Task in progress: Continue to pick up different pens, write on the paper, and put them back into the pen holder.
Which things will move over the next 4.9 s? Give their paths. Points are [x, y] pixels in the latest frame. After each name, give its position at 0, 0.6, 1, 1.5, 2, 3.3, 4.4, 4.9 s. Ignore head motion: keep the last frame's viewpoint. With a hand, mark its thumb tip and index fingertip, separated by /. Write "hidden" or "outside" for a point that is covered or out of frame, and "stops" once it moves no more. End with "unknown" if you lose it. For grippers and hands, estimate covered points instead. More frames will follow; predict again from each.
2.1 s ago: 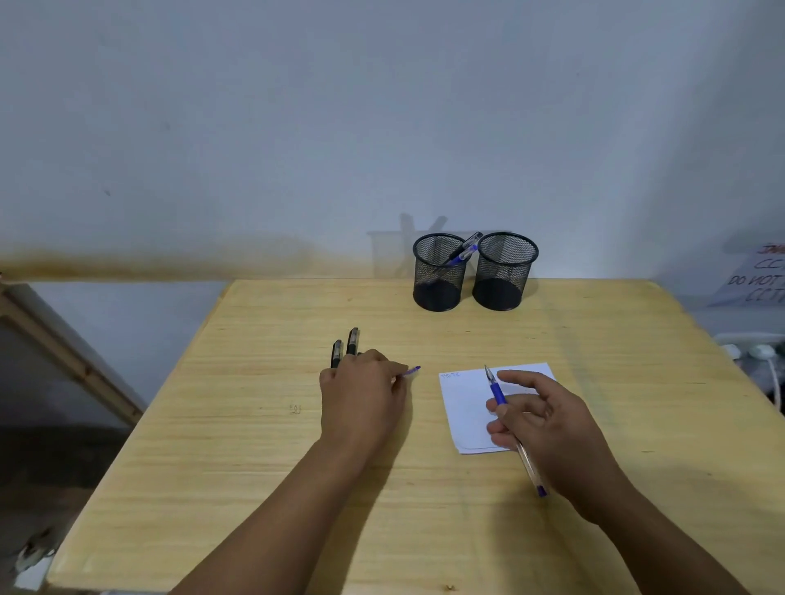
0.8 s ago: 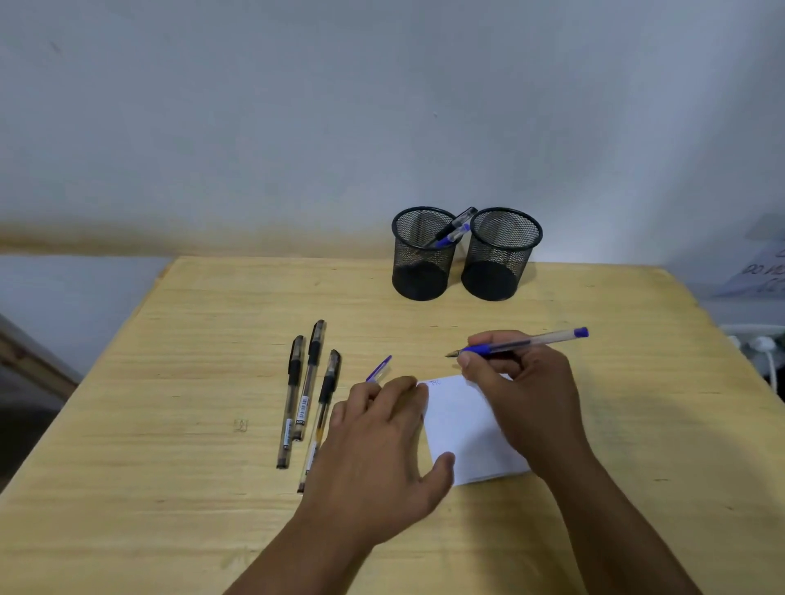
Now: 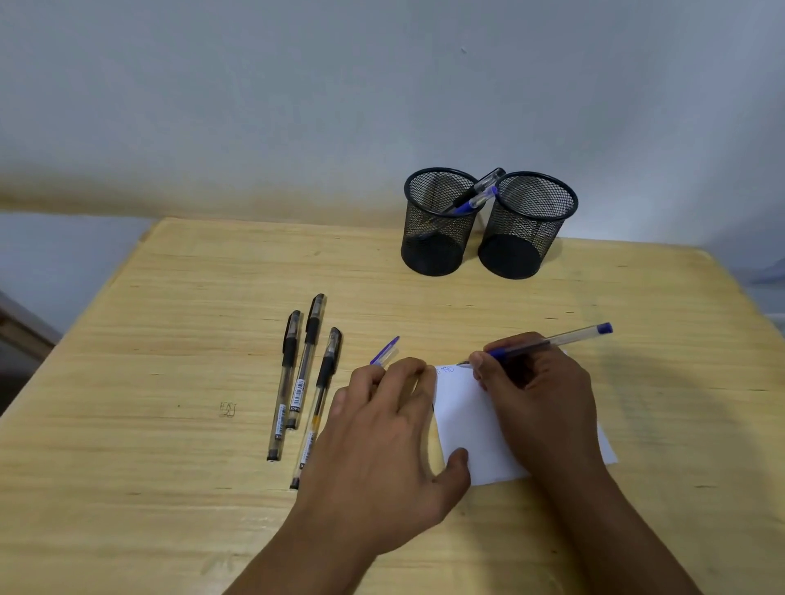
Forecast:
blue pen with clear barrel: [537, 345] [537, 343] [534, 345] [539, 343] [538, 342] [623, 389] [623, 386] [591, 389]
blue pen cap: [385, 351] [385, 351] [385, 351] [385, 351] [385, 351] hidden [467, 385] [480, 394]
left hand: [465, 453]/[438, 375] [466, 451]/[440, 373] [464, 450]/[437, 372] [466, 451]/[440, 370] [465, 451]/[437, 372] [405, 378]/[405, 331] [454, 389]/[464, 388] [465, 399]/[475, 388]
right hand: [478, 354]/[481, 355] [476, 354]/[482, 353] [474, 360]/[479, 359] [477, 355]/[483, 353] [476, 353]/[484, 352] [528, 388]/[542, 386] [525, 388]/[529, 373] [513, 393]/[516, 380]

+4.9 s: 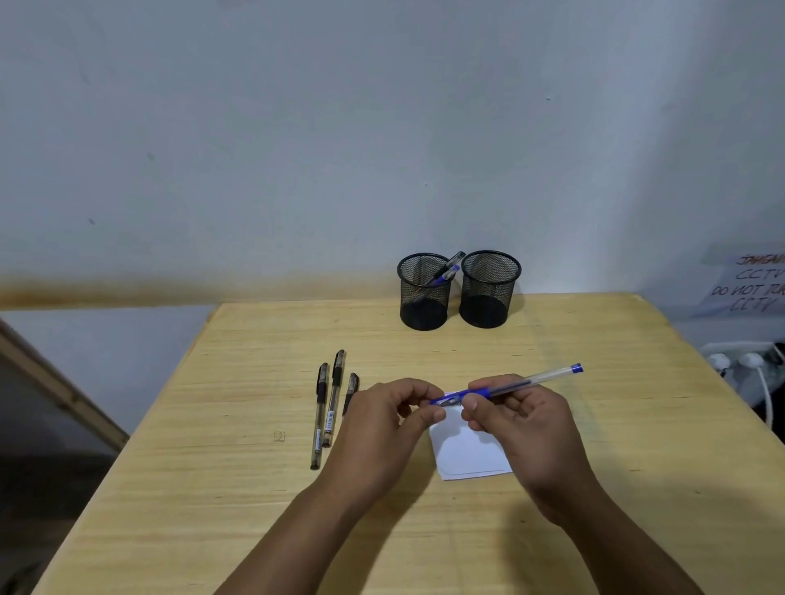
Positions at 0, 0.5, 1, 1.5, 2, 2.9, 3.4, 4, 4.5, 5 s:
blue pen with clear barrel: [510, 386] [505, 399] [483, 282] [459, 279] [440, 277] stops
blue pen cap: [446, 400] [437, 397] [464, 329] hidden hidden [455, 264] stops
black pen with barcode label: [350, 395] [350, 395] [350, 395] [350, 395] [350, 395] [310, 438] [394, 439] [475, 444] [516, 434] [547, 390]
black pen cap: [353, 383] [353, 383] [353, 383] [353, 383] [353, 383] [340, 388] [379, 419] [438, 434] [406, 388] [400, 379]
left hand: [440, 407]/[445, 398] [436, 399]/[442, 394] [431, 328]/[421, 315] [428, 304]/[396, 280] [395, 308]/[383, 294] [337, 387]/[355, 379] [393, 421]/[397, 410] [445, 429]/[452, 422] [392, 388]/[400, 375] [445, 429]/[432, 393]
right hand: [469, 398]/[470, 389] [456, 399]/[452, 398] [465, 303]/[483, 300] [441, 264]/[447, 269] [425, 263]/[427, 257] [345, 419]/[351, 411] [436, 433]/[419, 437] [448, 441]/[454, 444] [510, 416]/[493, 391] [541, 397]/[521, 371]

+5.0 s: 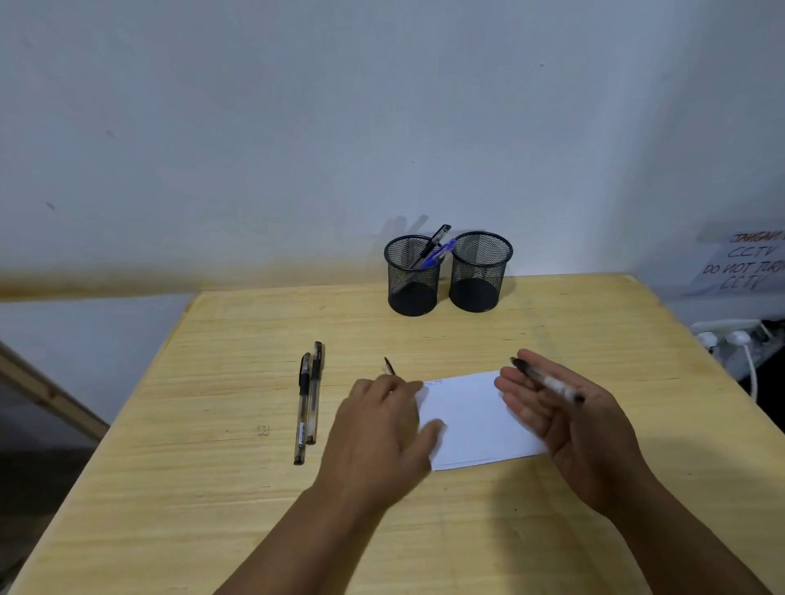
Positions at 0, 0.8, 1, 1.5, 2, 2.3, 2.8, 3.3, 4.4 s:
black pen with barcode label: [546, 380] [520, 369] [520, 373] [517, 375] [519, 372] [520, 370] [525, 370] [524, 370] [555, 372]
left hand: [438, 419]/[424, 382] [459, 452]/[434, 387] [460, 452]/[434, 393] [457, 455]/[433, 397] [457, 453]/[433, 394] [455, 454]/[432, 397] [455, 453]/[431, 397] [455, 453]/[431, 395] [419, 406]/[408, 358]
right hand: [536, 383]/[516, 358] [471, 377]/[474, 377] [469, 379]/[472, 381] [467, 380]/[468, 381] [468, 382]/[471, 382] [468, 379]/[473, 377] [469, 378]/[475, 377] [469, 378]/[475, 378] [508, 381]/[503, 381]

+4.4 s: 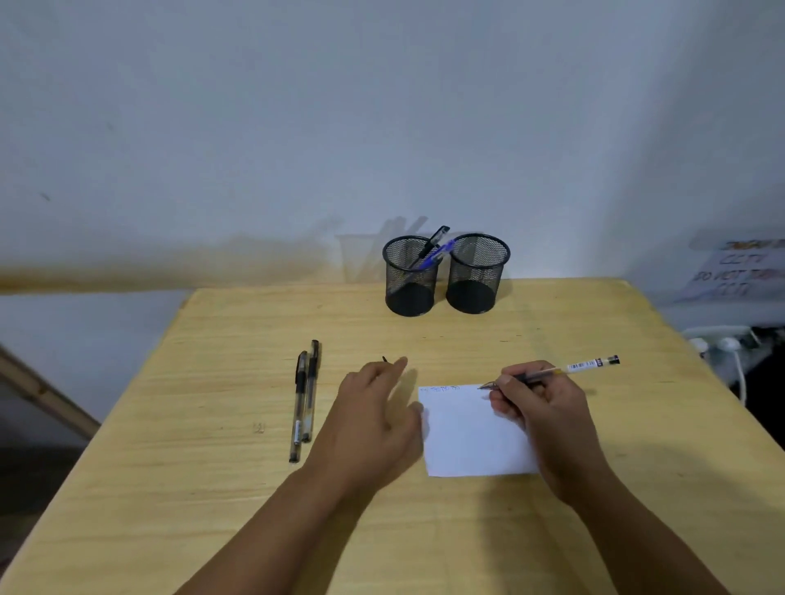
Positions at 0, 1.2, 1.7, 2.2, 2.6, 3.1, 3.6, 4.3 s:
black pen with barcode label: [551, 373] [520, 384] [505, 385] [512, 369] [536, 272] [488, 256] [503, 265] [498, 267]
black pen cap: [386, 361] [398, 381] [426, 387] [460, 390] hidden hidden hidden [524, 247]
left hand: [416, 404]/[406, 357] [399, 374]/[397, 371] [419, 380]/[428, 381] [456, 396]/[457, 397] [496, 317]/[471, 300] [512, 289]/[462, 266] [503, 295]/[471, 276] [307, 363]/[308, 339]
right hand: [505, 381]/[500, 381] [459, 395]/[467, 384] [449, 393]/[451, 379] [477, 381]/[493, 363] [550, 293]/[548, 285] [512, 246]/[510, 244] [504, 261]/[500, 256] [372, 364]/[372, 362]

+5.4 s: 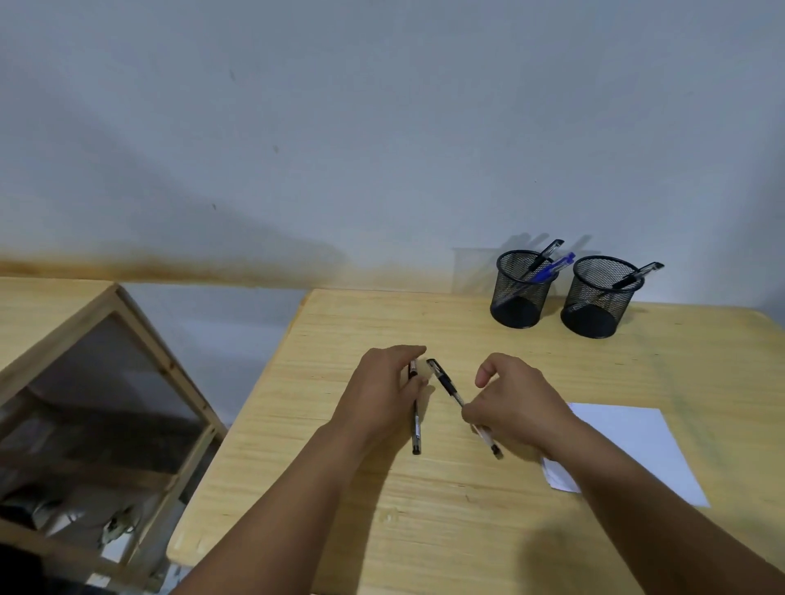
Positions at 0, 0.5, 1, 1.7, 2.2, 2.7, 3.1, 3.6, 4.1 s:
black pen with barcode label: [465, 409] [576, 477] [608, 452] [616, 445] [639, 488] [657, 505] [702, 415] [655, 380] [648, 396]
black pen cap: [437, 369] [510, 442] [533, 435] [505, 404] [482, 393] stops
left hand: [421, 372]/[424, 344] [520, 446]/[525, 438] [555, 441]/[553, 433] [510, 410]/[516, 406] [490, 397]/[495, 393] [574, 475]/[548, 420] stops
right hand: [468, 414]/[477, 387] [608, 481]/[602, 472] [572, 442]/[569, 451] [603, 433]/[588, 426] [609, 460]/[608, 440] [652, 463]/[632, 441] [647, 411]/[641, 407] [602, 385]/[605, 382] [595, 397]/[597, 400]

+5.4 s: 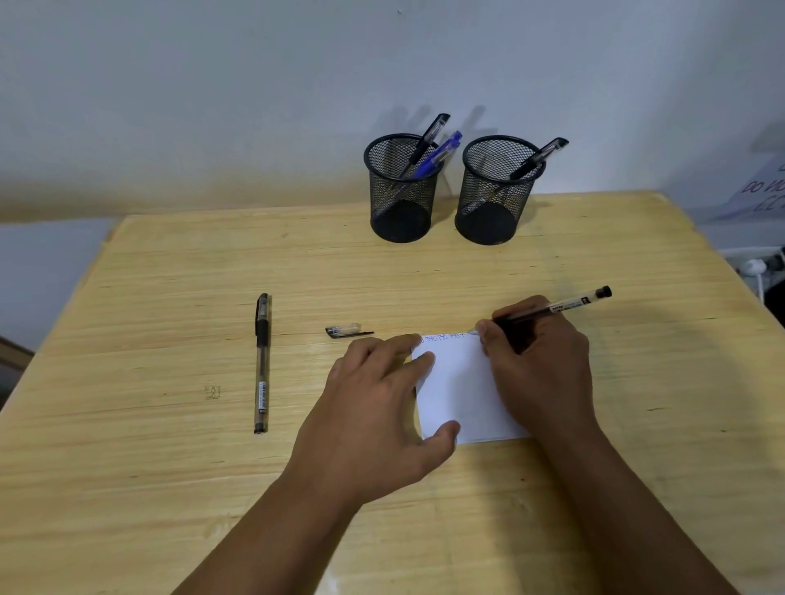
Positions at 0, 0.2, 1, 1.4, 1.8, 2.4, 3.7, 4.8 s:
black pen with barcode label: [542, 312] [544, 312] [546, 312] [565, 312] [596, 313] [610, 365] [553, 419] [563, 166]
black pen cap: [348, 331] [348, 331] [348, 331] [348, 331] [348, 331] [354, 333] [433, 425] hidden
left hand: [454, 428]/[432, 365] [454, 428]/[432, 363] [453, 427]/[431, 363] [453, 429]/[431, 364] [456, 429]/[428, 364] [364, 343]/[359, 302] [436, 441]/[440, 428] [501, 249]/[479, 226]
right hand: [485, 321]/[490, 320] [487, 324]/[491, 323] [487, 323]/[492, 323] [500, 316]/[506, 319] [533, 314]/[530, 326] [528, 373]/[534, 369] [474, 430]/[482, 424] [593, 191]/[591, 188]

